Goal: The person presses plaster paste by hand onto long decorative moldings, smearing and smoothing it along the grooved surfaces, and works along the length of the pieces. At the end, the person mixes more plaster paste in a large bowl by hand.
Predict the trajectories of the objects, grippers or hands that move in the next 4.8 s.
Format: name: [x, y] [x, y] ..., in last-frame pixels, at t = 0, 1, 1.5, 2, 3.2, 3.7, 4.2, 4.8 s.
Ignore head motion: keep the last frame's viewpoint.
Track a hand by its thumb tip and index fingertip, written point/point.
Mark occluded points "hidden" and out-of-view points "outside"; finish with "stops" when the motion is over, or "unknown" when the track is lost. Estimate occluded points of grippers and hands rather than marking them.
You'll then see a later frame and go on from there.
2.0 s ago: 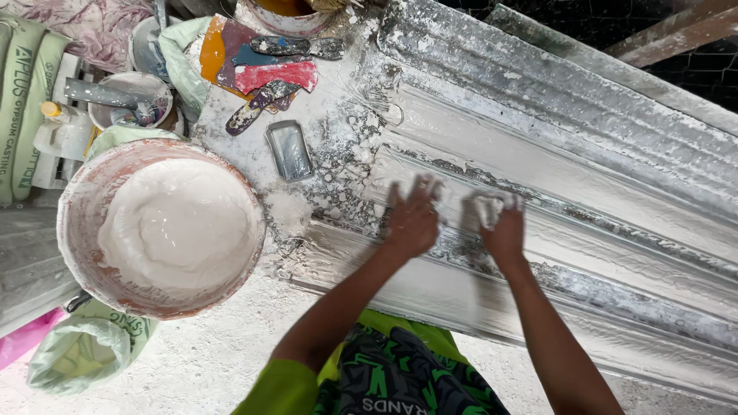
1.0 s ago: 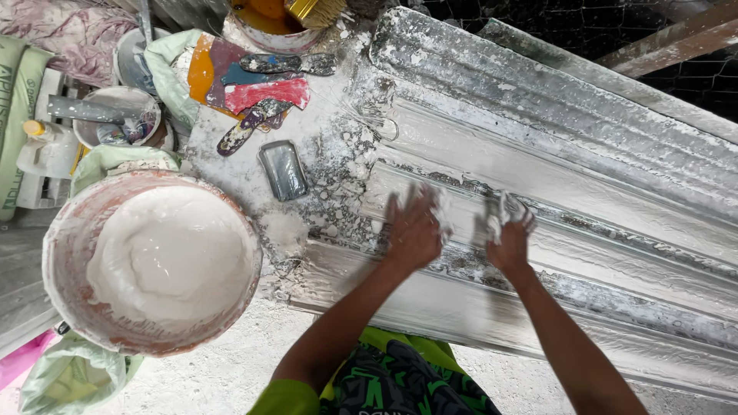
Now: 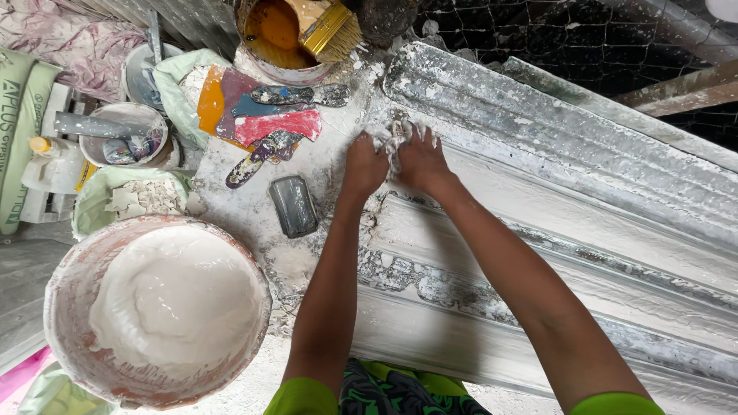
left hand: [383, 145]/[375, 144] [373, 153]/[366, 151] [381, 171]/[378, 175] [407, 180]/[405, 172] [398, 180]/[401, 166] [435, 185]/[424, 167] [385, 179]/[383, 164] [401, 174]/[394, 172]
right hand: [394, 171]/[398, 146] [430, 146]/[425, 144] [412, 159]/[426, 152] [427, 168]/[435, 158] [395, 165]/[403, 142] [484, 208]/[503, 172] [387, 174]/[399, 150] [480, 208]/[487, 170]

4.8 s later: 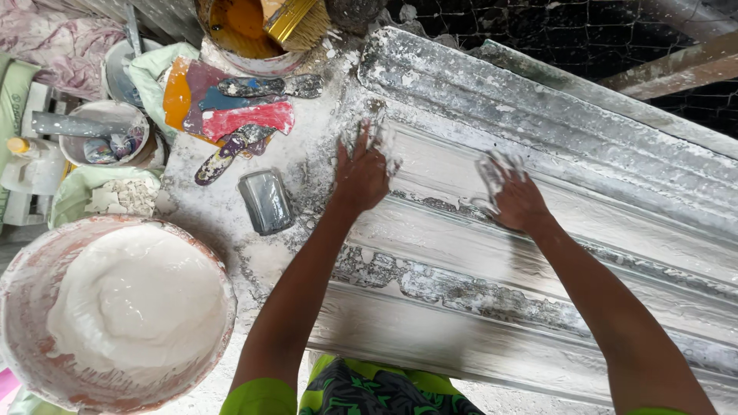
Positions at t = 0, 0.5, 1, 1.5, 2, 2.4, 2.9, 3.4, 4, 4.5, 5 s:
large reddish plaster mixing bowl: [116, 312] [116, 312] [116, 312] [116, 312] [116, 312] [116, 312] [116, 312] [116, 312] [126, 316] [116, 328] [132, 316]
left hand: [385, 167]/[378, 165] [342, 194]/[327, 164] [349, 213]/[340, 186] [376, 237]/[367, 212] [369, 298]/[361, 295] [255, 359]/[219, 350] [115, 357]/[94, 351] [34, 287]/[39, 288] [169, 280]/[161, 270] [165, 283]/[167, 281] [166, 277]/[165, 272]
right hand: [468, 200]/[474, 160] [335, 123]/[333, 118] [396, 121]/[400, 118] [451, 182]/[472, 160] [524, 173]/[537, 145] [294, 286]/[258, 254] [33, 339]/[27, 308] [186, 235]/[210, 205] [256, 258]/[244, 256] [263, 248]/[280, 212] [263, 261]/[270, 246]

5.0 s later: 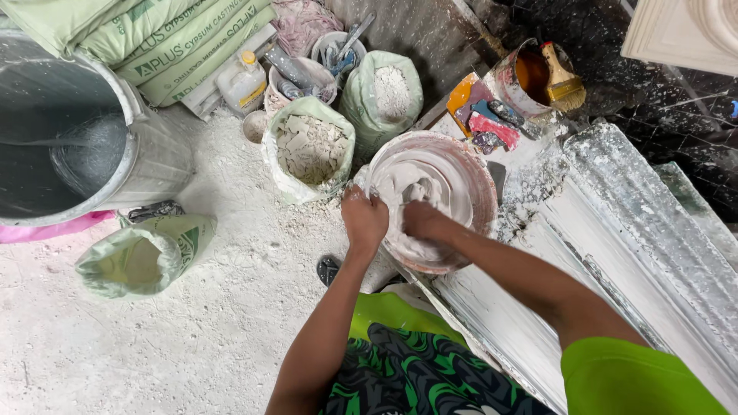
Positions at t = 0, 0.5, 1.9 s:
left hand: [373, 199]/[370, 196] [375, 196]/[372, 189] [384, 184]/[379, 181]
right hand: [405, 229]/[413, 222] [407, 230]/[412, 224] [421, 210]/[425, 207]

